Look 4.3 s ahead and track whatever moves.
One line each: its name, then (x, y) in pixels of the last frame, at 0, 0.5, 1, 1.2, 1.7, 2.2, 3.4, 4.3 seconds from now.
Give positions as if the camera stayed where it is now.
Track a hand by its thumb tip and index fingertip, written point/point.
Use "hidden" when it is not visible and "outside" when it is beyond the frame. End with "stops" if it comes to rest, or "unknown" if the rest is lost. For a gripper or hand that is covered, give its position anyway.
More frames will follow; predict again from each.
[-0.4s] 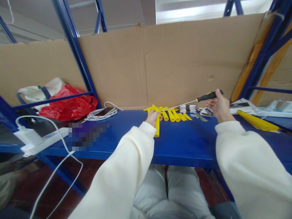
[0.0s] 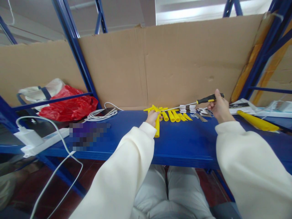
right hand: (213, 86)/(215, 96) (217, 93)/(211, 94) (214, 93)/(213, 96) (217, 92)/(213, 96) (216, 93)/(217, 97) (215, 92)/(218, 97) (212, 88)/(219, 98) unknown

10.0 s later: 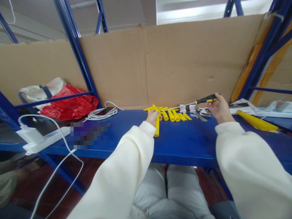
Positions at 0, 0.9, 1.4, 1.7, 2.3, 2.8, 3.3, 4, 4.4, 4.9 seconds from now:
black and yellow screwdriver: (198, 102) (192, 108) (176, 121) (172, 121) stops
yellow T-shaped plastic scraper: (157, 122) (158, 121) (158, 121) (158, 116) (164, 115) (166, 116) (167, 116) (169, 116) (170, 115) (171, 114)
left hand: (160, 111)/(160, 109) (160, 111)/(160, 108) (161, 111)/(160, 108) (161, 113)/(161, 104) (164, 118)/(171, 113) (165, 119)/(173, 113) (165, 118)/(173, 114) (167, 119)/(174, 116) stops
right hand: (213, 94)/(219, 99) (203, 98)/(209, 101) (186, 120)/(190, 119) (184, 126)/(186, 119) (189, 116)/(191, 116) (196, 118)/(191, 118) (194, 119)/(193, 120) (175, 113)/(179, 114) (175, 116)/(178, 117) (174, 114)/(177, 110)

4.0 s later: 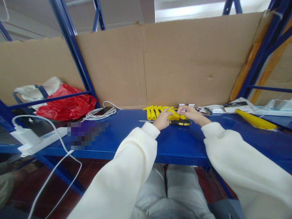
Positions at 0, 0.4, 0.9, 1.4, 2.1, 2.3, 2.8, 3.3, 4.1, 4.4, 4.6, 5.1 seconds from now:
yellow T-shaped plastic scraper: (169, 115) (169, 115) (170, 113) (170, 113) (170, 113) (171, 112) (169, 113) (163, 115) (167, 122) stops
left hand: (167, 118)/(174, 115) (168, 118)/(175, 115) (167, 117)/(175, 114) (168, 117)/(176, 113) (166, 119)/(177, 111) (166, 119)/(176, 112) (166, 117)/(174, 109) (167, 114)/(165, 103) (174, 119)/(173, 108) stops
right hand: (174, 113)/(178, 113) (175, 115)/(177, 116) (174, 113)/(177, 109) (174, 113)/(177, 110) (175, 112)/(179, 113) (174, 112)/(180, 114) (180, 111)/(182, 112) (197, 116)/(197, 118) (196, 118)/(195, 118) (193, 117)/(192, 117) stops

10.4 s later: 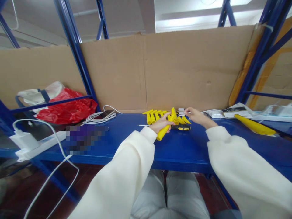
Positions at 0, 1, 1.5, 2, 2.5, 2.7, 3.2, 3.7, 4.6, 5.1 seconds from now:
black and yellow screwdriver: (174, 127) (174, 127) (174, 127) (174, 127) (174, 127) (174, 127) (175, 118) (185, 112) (207, 108) (205, 105)
yellow T-shaped plastic scraper: (167, 127) (168, 128) (168, 127) (168, 127) (165, 123) (164, 122) (163, 122) (163, 123) stops
left hand: (175, 124)/(173, 112) (177, 125)/(174, 112) (177, 122)/(174, 111) (178, 121)/(176, 110) (171, 117)/(167, 108) (169, 117)/(165, 108) (168, 118)/(163, 109) (168, 118)/(162, 109) (166, 120)/(160, 111) (166, 120)/(160, 112)
right hand: (183, 113)/(184, 115) (176, 113)/(178, 115) (173, 110)/(175, 108) (175, 109)/(175, 104) (176, 116)/(176, 113) (180, 125)/(183, 123) (181, 120)/(183, 118) (195, 96)/(198, 103) (228, 100)/(227, 100) (228, 99)/(228, 100)

